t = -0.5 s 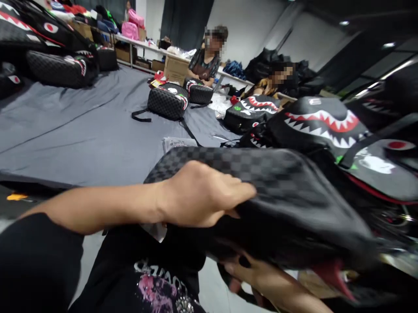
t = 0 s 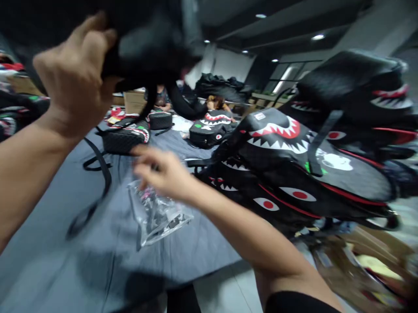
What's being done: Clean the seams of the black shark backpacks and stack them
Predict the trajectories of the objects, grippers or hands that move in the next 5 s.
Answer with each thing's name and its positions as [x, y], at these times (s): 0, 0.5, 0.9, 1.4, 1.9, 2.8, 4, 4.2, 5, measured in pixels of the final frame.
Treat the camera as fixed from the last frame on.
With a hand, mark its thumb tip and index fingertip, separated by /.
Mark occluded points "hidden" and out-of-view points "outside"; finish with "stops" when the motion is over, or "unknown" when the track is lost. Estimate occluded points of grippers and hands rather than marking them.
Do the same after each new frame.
black checkered shark backpack: [118, 39] [117, 123] stops
black checkered shark backpack: [307, 156] [287, 154] [310, 152] hidden outside outside [82, 286] [78, 283] [82, 276]
green pen-shaped tool: hidden hidden hidden hidden hidden outside [166, 284] [166, 277] [165, 275]
left hand: [128, 85]/[109, 29] [142, 165]/[129, 152] [167, 208]/[165, 194] unknown
right hand: [138, 164]/[130, 154] [300, 182]/[318, 176] [347, 164]/[352, 171] unknown

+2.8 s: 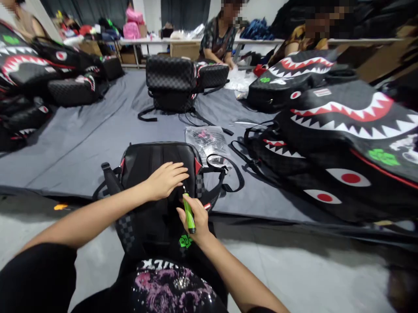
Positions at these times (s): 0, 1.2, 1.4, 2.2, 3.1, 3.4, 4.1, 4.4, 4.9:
black checkered shark backpack: [160, 196] [159, 176] [158, 173] [158, 172] [158, 170] [158, 171] [154, 191] [153, 198] [194, 235]
green pen-shaped tool: [189, 214] [206, 200] [207, 196] [207, 194] [203, 200] [205, 200] [200, 201] [198, 198] [193, 219]
left hand: [180, 181]/[186, 176] [182, 192]/[183, 187] [181, 192]/[183, 187] [181, 193]/[181, 187] [182, 193]/[181, 186] [181, 193]/[181, 188] [181, 196]/[180, 188] [176, 191]/[177, 182] unknown
right hand: [180, 209]/[182, 197] [192, 192]/[193, 192] [193, 190]/[192, 192] [193, 187]/[192, 193] [191, 194]/[192, 191] [191, 194]/[193, 192] [191, 194]/[190, 193] [190, 192]/[188, 194] [184, 214]/[176, 199]

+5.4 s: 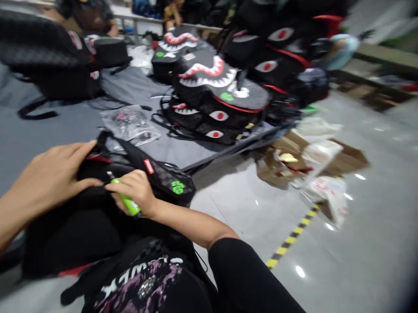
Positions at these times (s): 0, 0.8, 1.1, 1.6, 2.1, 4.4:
black checkered shark backpack: [104, 209] [128, 200] [125, 196] [121, 194] [121, 196] [122, 197]
green pen-shaped tool: [125, 198] [136, 177] [136, 177] [133, 174] [127, 177] [127, 184]
left hand: [101, 170]/[98, 142] [116, 173]/[115, 141] [117, 170]/[114, 140] [122, 169]/[115, 138] [125, 167]/[116, 138] [100, 181]/[86, 144]
right hand: [109, 194]/[103, 191] [128, 182]/[122, 177] [129, 180]/[125, 178] [126, 177]/[123, 173] [122, 178]/[121, 175] [119, 183]/[122, 185]

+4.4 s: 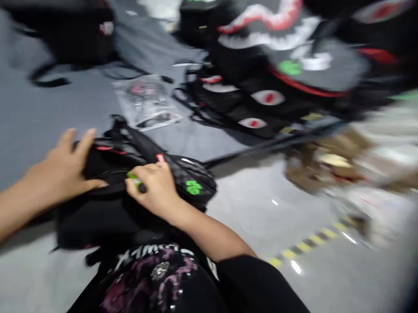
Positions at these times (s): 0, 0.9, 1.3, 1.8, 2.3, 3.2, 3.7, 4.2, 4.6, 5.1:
black checkered shark backpack: [131, 196] [153, 193] [145, 190] [144, 191] [144, 192] [142, 187] [143, 188] [141, 190] [141, 189] [135, 194]
green pen-shaped tool: [137, 182] [113, 185] [99, 188] [101, 187] [104, 188] [104, 186] [104, 186] [105, 185] [104, 184] [98, 185]
left hand: [108, 173]/[92, 130] [85, 178]/[93, 141] [81, 177]/[92, 141] [84, 175]/[90, 140] [89, 175]/[90, 139] [91, 175]/[91, 140] [91, 175]/[92, 141] [93, 174]/[92, 140] [93, 175]/[91, 139] [83, 174]/[88, 142]
right hand: [127, 181]/[132, 182] [101, 188]/[102, 184] [91, 191]/[91, 185] [93, 190]/[93, 184] [94, 189]/[93, 183] [94, 189]/[94, 182] [94, 187]/[96, 182] [95, 186]/[97, 182] [94, 187]/[96, 182] [92, 186]/[91, 182]

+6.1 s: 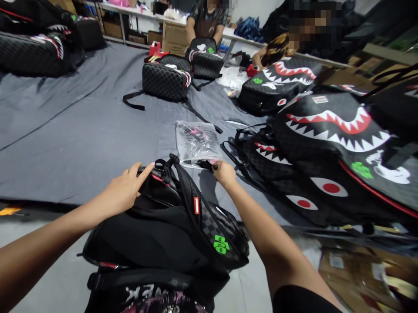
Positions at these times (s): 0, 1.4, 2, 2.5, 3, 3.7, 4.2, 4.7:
black checkered shark backpack: [167, 226] [166, 229] [211, 200] outside [164, 50] stops
black checkered shark backpack: [343, 152] [343, 152] [343, 152] [343, 152] [361, 142] [353, 22] [118, 232] [141, 222]
green pen-shaped tool: hidden [130, 197] [172, 142] [240, 54] [345, 52] hidden [210, 213] [174, 199]
left hand: [135, 189]/[151, 164] [127, 211]/[121, 178] [166, 226]/[175, 185] unknown
right hand: [218, 169]/[213, 168] [131, 197]/[127, 196] unknown

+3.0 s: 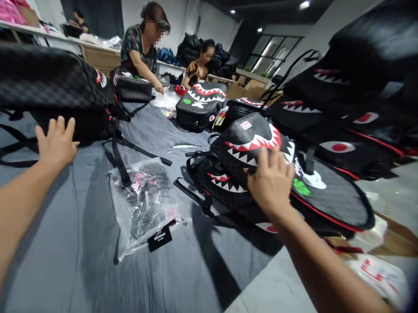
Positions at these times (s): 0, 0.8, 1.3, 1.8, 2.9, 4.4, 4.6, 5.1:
black checkered shark backpack: [287, 170] hidden hidden hidden outside outside outside hidden

